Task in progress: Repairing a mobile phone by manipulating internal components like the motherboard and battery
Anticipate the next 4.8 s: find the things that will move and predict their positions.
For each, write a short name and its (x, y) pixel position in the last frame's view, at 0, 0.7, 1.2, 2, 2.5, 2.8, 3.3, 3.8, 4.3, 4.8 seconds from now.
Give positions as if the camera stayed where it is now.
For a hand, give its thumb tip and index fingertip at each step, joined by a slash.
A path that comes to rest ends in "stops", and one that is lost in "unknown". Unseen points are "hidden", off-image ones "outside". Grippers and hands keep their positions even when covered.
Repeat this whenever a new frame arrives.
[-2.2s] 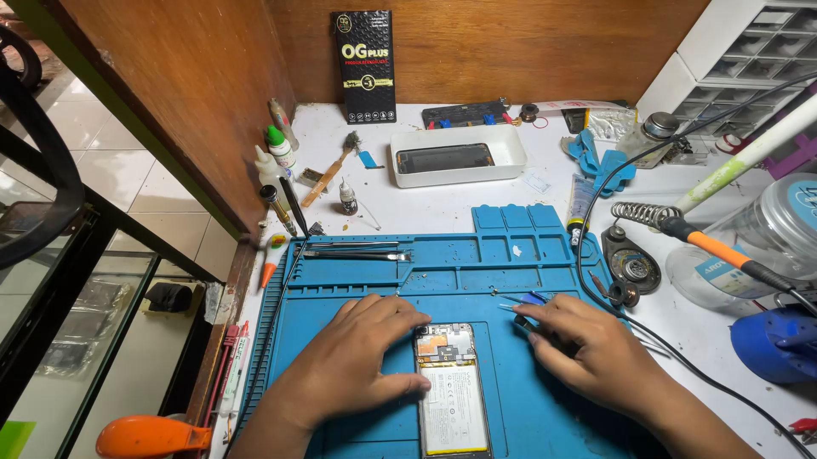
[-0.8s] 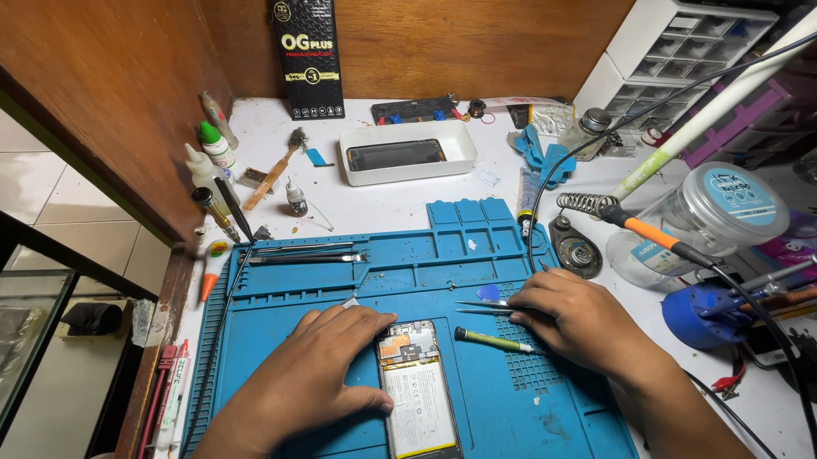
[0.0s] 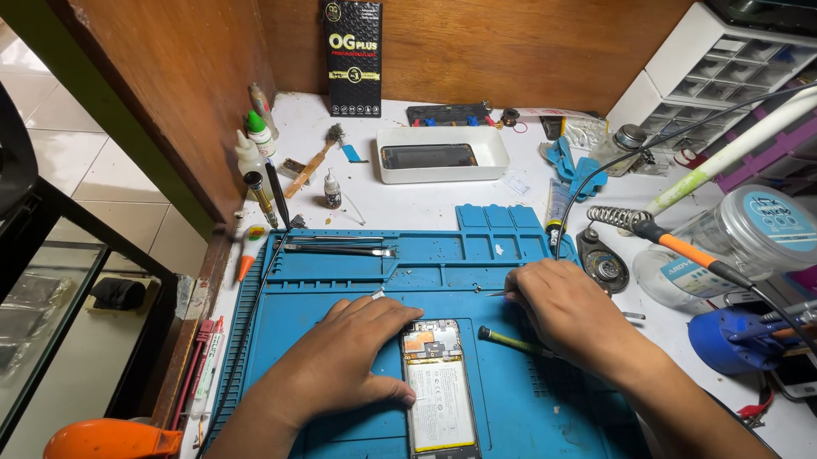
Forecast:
metal tweezers: (503, 295) (456, 340) (457, 342) (458, 344) (457, 345) (467, 343) stops
right hand: (509, 297)/(517, 297) (465, 341)/(464, 337) (467, 341)/(470, 337) (465, 342)/(469, 341) (465, 341)/(469, 340) (477, 342)/(475, 340) stops

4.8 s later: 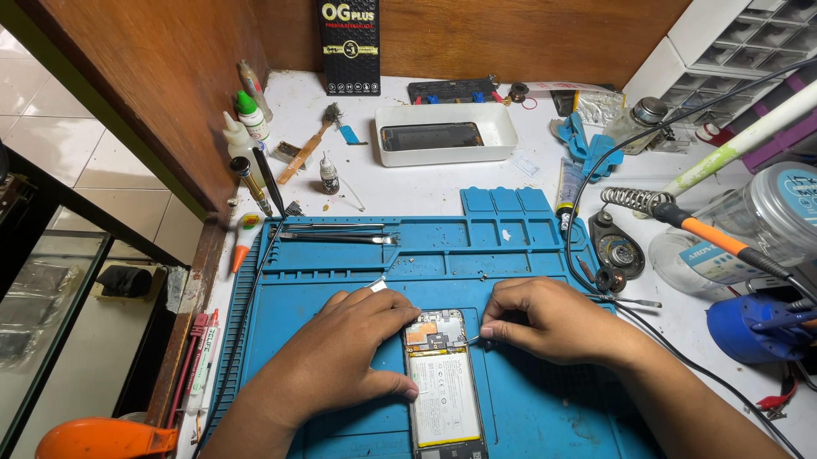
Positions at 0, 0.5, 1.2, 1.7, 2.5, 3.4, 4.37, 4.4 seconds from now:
metal tweezers: (475, 339) (475, 340) (475, 338) (478, 334) (439, 339) stops
left hand: (413, 398)/(420, 318) (413, 400)/(425, 321) (413, 400)/(425, 319) (413, 398)/(425, 319) (413, 400)/(419, 324) (413, 399)/(421, 322) (413, 398)/(415, 337) (412, 398)/(413, 342)
right hand: (482, 334)/(485, 335) (483, 332)/(486, 334) (483, 331)/(487, 333) (485, 327)/(488, 334) (446, 339)/(447, 334) (445, 339)/(450, 332) stops

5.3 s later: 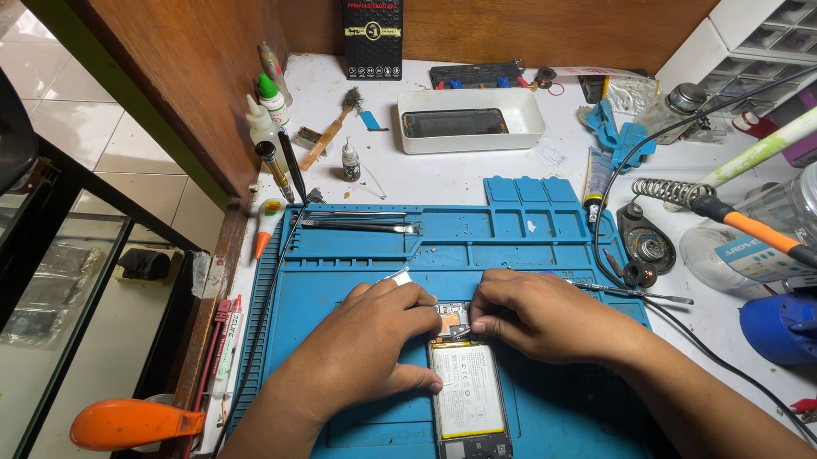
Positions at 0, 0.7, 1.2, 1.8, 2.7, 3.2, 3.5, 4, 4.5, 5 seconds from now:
metal tweezers: (466, 333) (453, 336) (452, 335) (453, 335) (445, 330) stops
right hand: (475, 328)/(480, 326) (462, 336)/(470, 322) (461, 335)/(471, 323) (462, 333)/(461, 326) (457, 327)/(460, 328) (452, 330)/(459, 323) (452, 328)/(459, 323) stops

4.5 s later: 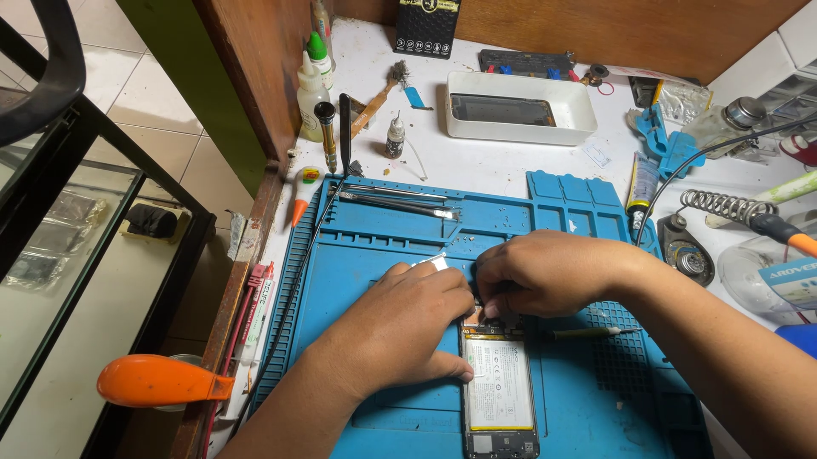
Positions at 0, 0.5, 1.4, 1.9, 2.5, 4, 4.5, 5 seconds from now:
metal tweezers: (483, 317) (483, 317) (482, 318) (484, 314) (486, 313) (661, 249) stops
green precision screwdriver: (586, 333) (586, 333) (586, 333) (586, 333) (586, 333) (564, 337) (583, 311) (627, 277)
left hand: (467, 381)/(459, 327) (468, 382)/(461, 325) (469, 379)/(463, 325) (467, 381)/(460, 327) (469, 379)/(464, 323) (478, 353)/(483, 292) (479, 335)/(485, 287) (478, 325)/(485, 292)
right hand: (494, 313)/(492, 311) (493, 314)/(490, 311) (494, 315)/(489, 312) (493, 312)/(487, 314) (493, 312)/(486, 312) (591, 335)/(566, 324) (609, 325)/(582, 300) (648, 266)/(650, 221)

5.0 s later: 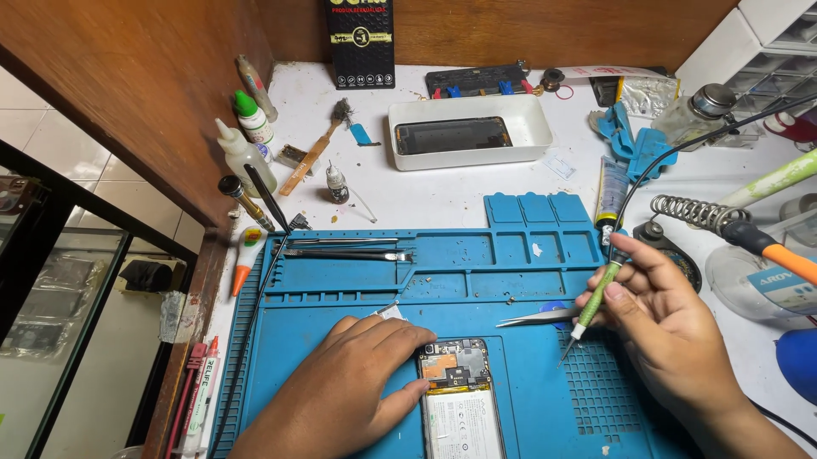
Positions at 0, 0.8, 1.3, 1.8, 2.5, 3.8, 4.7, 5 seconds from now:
green precision screwdriver: (592, 306) (576, 311) (491, 318) (492, 319) (489, 327) (469, 351) stops
right hand: (612, 292)/(612, 241) (591, 308)/(592, 254) (504, 320)/(509, 271) (502, 324)/(504, 276) (494, 335)/(497, 293) (482, 356)/(474, 323) (480, 365)/(472, 344) (479, 361)/(473, 343)

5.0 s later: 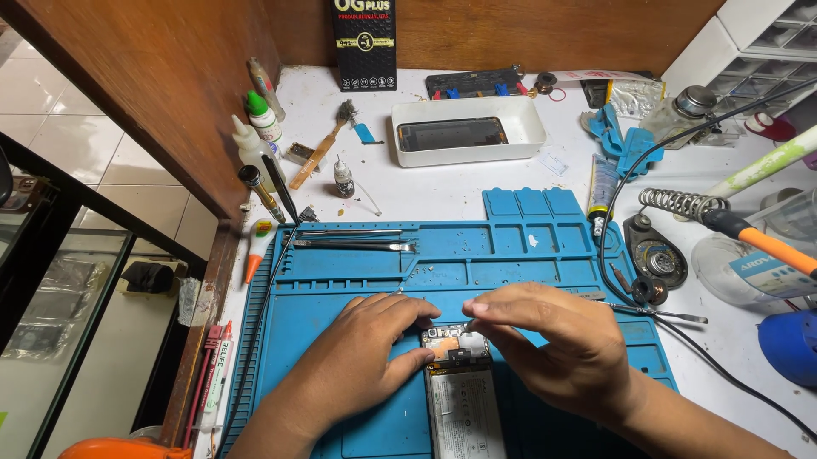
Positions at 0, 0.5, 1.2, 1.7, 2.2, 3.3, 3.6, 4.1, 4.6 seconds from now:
green precision screwdriver: (474, 321) (472, 317) (479, 308) stops
right hand: (482, 330)/(476, 312) (488, 316)/(472, 294) (493, 308)/(486, 279) (480, 326)/(489, 283) (492, 308)/(495, 280) (487, 312)/(483, 279) (486, 314)/(489, 285) (477, 324)/(482, 281) (484, 307)/(479, 273)

